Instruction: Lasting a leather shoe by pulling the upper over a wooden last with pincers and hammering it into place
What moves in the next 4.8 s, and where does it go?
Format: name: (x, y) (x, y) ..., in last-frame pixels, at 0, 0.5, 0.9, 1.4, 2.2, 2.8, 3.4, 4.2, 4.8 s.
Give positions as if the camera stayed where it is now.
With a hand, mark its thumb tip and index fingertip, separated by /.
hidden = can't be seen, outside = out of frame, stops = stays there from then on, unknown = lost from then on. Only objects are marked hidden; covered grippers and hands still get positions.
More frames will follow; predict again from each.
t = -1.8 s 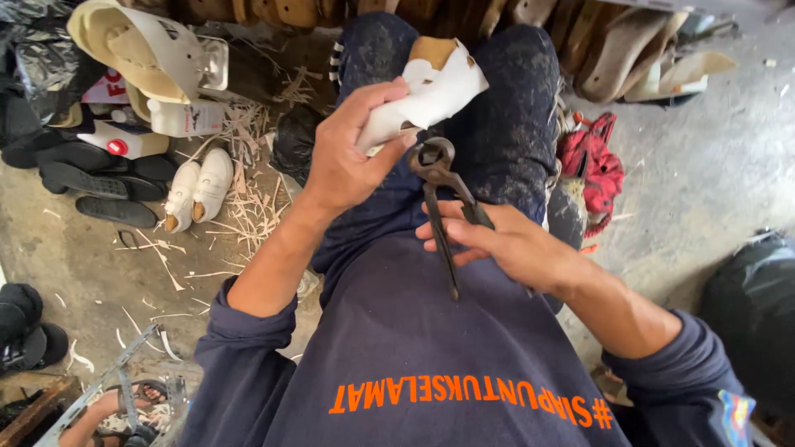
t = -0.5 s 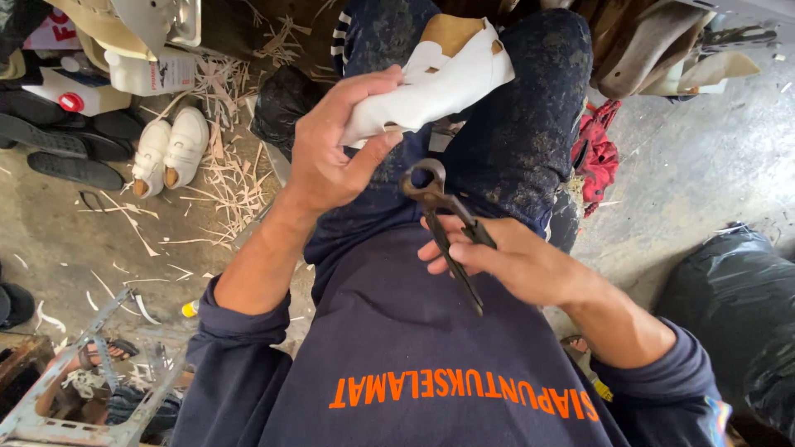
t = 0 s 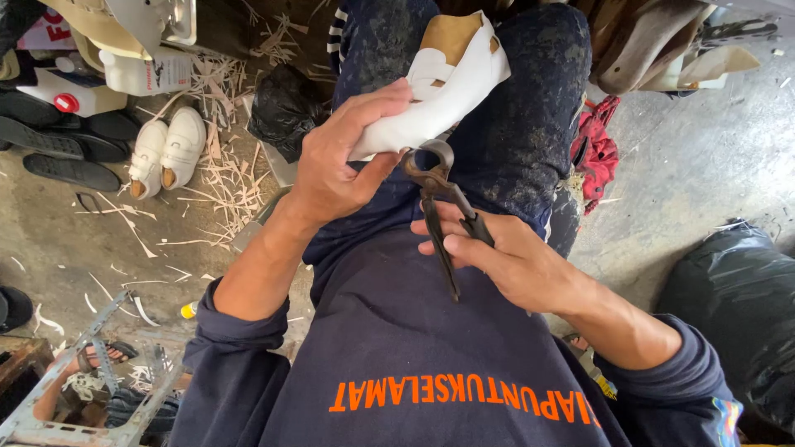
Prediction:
white leather shoe on a wooden last: (432, 89) (431, 90) (426, 89) (421, 77) (432, 82) (427, 65) (424, 56) (423, 58) (435, 77)
dark metal pincers: (445, 202) (447, 195) (442, 188) (430, 178) (442, 199) (433, 169) (424, 158) (421, 150) (430, 172)
left hand: (401, 144)/(402, 101) (393, 152)/(397, 115) (397, 150)/(391, 113) (385, 140)/(372, 98) (393, 160)/(387, 119) (379, 123)/(374, 75) (373, 113)/(365, 66) (367, 111)/(362, 67) (379, 130)/(379, 83)
right hand: (449, 241)/(423, 209) (452, 232)/(451, 245) (445, 224)/(439, 242) (431, 200)/(436, 182) (432, 207)/(440, 200) (442, 194)/(435, 192) (424, 181)/(428, 171) (426, 171)/(429, 149) (434, 189)/(432, 174)

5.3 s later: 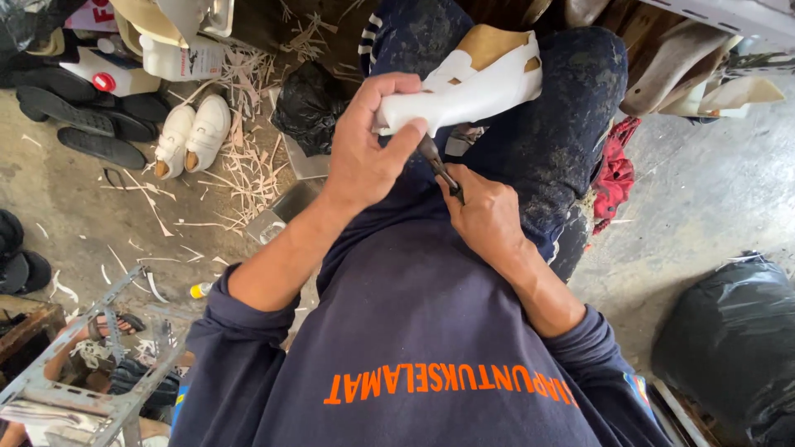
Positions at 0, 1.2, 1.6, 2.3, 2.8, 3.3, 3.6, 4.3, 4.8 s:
dark metal pincers: (440, 166) (464, 167) (470, 142) (457, 134) (450, 160) (451, 155) (461, 148) (456, 144) (455, 164)
left hand: (418, 123)/(416, 88) (418, 96)/(421, 55) (420, 97)/(426, 61) (417, 85)/(413, 50) (428, 119)/(426, 83) (413, 108)/(410, 72) (414, 107)/(411, 71) (413, 107)/(410, 68) (427, 125)/(419, 86)
right hand: (443, 180)/(446, 175) (477, 196)/(468, 167) (475, 170)/(476, 188) (460, 150)/(465, 138) (454, 176)/(468, 182) (457, 181)/(445, 147) (475, 174)/(480, 160) (472, 165)/(471, 142) (467, 183)/(477, 177)

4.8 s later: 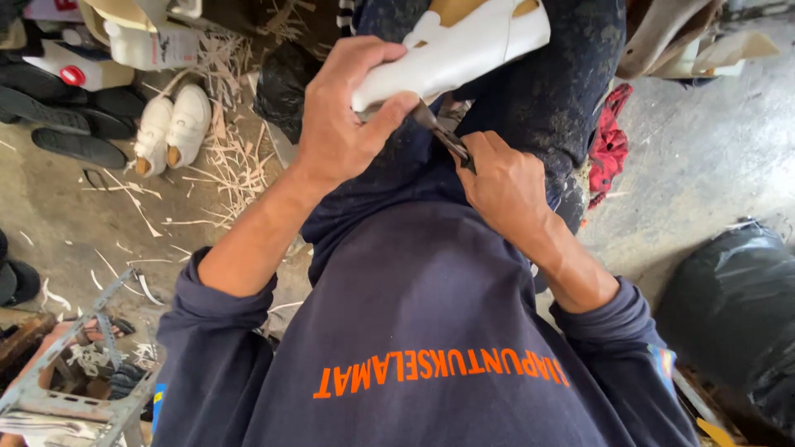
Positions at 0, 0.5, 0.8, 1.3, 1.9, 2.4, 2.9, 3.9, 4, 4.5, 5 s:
white leather shoe on a wooden last: (453, 52) (458, 45) (459, 51) (457, 56) (457, 64) (460, 56) (462, 63) (453, 95) (451, 85) (448, 86) (431, 88)
dark metal pincers: (445, 137) (438, 117) (437, 130) (435, 126) (431, 146) (435, 128) (431, 141) (530, 208) stops
wooden-handled hammer: hidden hidden hidden hidden hidden hidden hidden hidden hidden (411, 75) (334, 53)
left hand: (411, 94)/(400, 52) (406, 68)/(395, 35) (408, 89)/(397, 47) (413, 82)/(397, 39) (412, 111)/(401, 63) (413, 85)/(399, 43) (416, 106)/(405, 60) (420, 69)/(408, 64) (417, 88)/(409, 54) (413, 99)/(409, 57) (405, 97)/(408, 55)
right hand: (459, 158)/(469, 152) (455, 139)/(457, 119) (449, 148)/(459, 149) (449, 152)/(435, 121) (436, 162)/(436, 157) (450, 156)/(440, 133) (436, 159)/(446, 173) outside outside (470, 108)/(462, 78) (464, 89)/(480, 66)

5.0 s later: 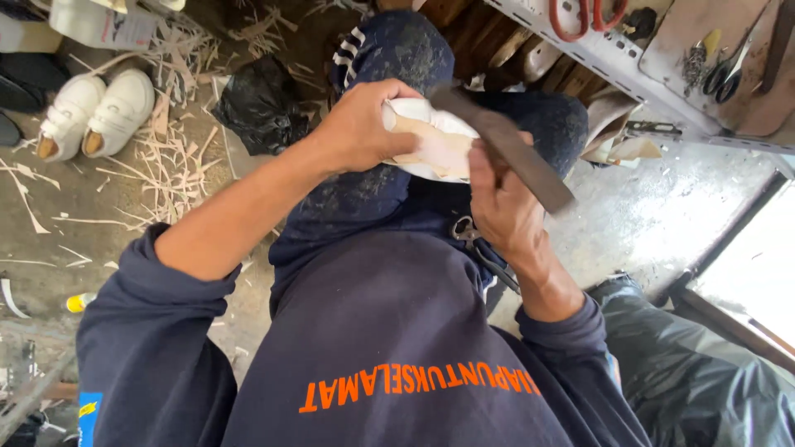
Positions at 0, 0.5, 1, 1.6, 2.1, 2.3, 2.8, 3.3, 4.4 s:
white leather shoe on a wooden last: (435, 140) (453, 112) (503, 115) (492, 161) (463, 130) (465, 143) (485, 159) (489, 158) (449, 155)
dark metal pincers: (487, 252) (487, 252) (487, 252) (496, 264) (551, 239) (557, 227) (545, 241) (535, 205) (518, 223)
wooden-handled hammer: (503, 149) (637, 111) (724, 40) (780, 100) (780, 100) (780, 100) (780, 100) hidden hidden
left hand: (412, 144)/(418, 107) (450, 155)/(425, 72) (449, 96)/(508, 63) (466, 200)/(497, 156) (440, 167)/(485, 106) (501, 176)/(510, 115) (547, 149)/(532, 149) (544, 155)/(532, 153) (484, 187)/(519, 151)
right hand: (476, 153)/(488, 135) (569, 90)/(595, 104) (612, 75)/(634, 48) (495, 255)/(497, 254) (523, 252)/(525, 225) (545, 237)/(522, 225) (536, 260)/(512, 220) (539, 233)/(497, 206) (517, 245)/(527, 216)

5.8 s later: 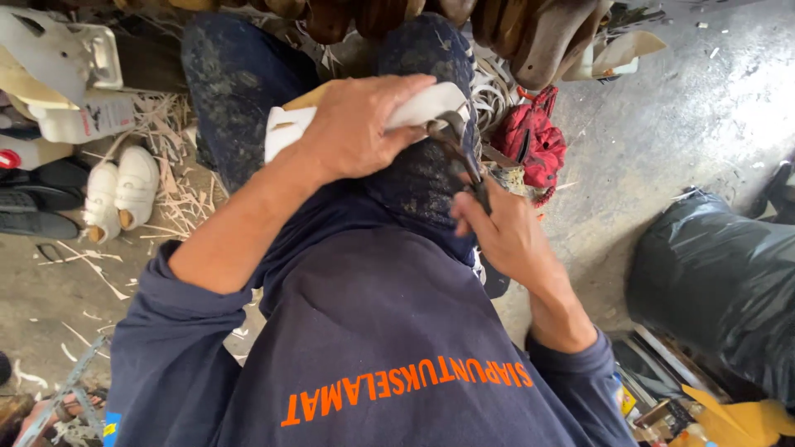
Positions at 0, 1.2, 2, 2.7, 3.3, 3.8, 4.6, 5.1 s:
white leather shoe on a wooden last: (365, 119) (372, 131) (367, 126) (384, 121) (383, 151) (382, 150) (326, 127) (339, 137)
dark metal pincers: (465, 161) (460, 172) (473, 173) (521, 174) (499, 174) (504, 173) (506, 171) (507, 178)
left hand: (427, 131)/(431, 77) (428, 149)/(439, 99) (445, 116)/(424, 106) (391, 158)/(393, 93) (361, 183)/(389, 133) (365, 182)/(383, 123) (273, 112)/(328, 78) (282, 120)/(352, 86)
right hand: (459, 195)/(456, 201) (462, 192)/(469, 186) (467, 206)/(479, 170) (496, 192)/(482, 177) (481, 183)/(471, 170) (484, 180)/(474, 169) (490, 178)/(480, 167) (490, 184)/(478, 175)

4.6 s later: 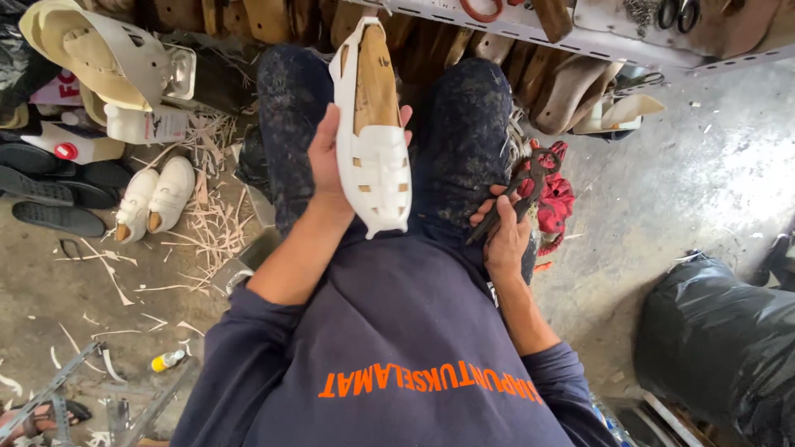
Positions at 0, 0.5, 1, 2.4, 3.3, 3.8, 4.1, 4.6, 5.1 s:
white leather shoe on a wooden last: (371, 129) (381, 140) (382, 143) (381, 128) (407, 137) (392, 124) (402, 104) (393, 113) (398, 125)
dark metal pincers: (519, 194) (521, 197) (522, 196) (524, 195) (519, 193) (477, 182) (483, 159) stops
left hand: (330, 111)/(379, 89) (337, 118)/(397, 100) (343, 119)/(399, 102) (353, 160)/(411, 130) (401, 200)/(396, 131) (407, 151)/(415, 97) (422, 138)/(427, 74) (427, 154)/(433, 82) (442, 145)/(446, 92)
right hand: (504, 198)/(495, 190) (505, 201)/(494, 194) (506, 201)/(494, 194) (508, 200)/(499, 193) (499, 202)/(493, 193) (481, 206)/(486, 181) (490, 185)/(499, 151) (488, 182)/(494, 149) (518, 187)/(519, 175)

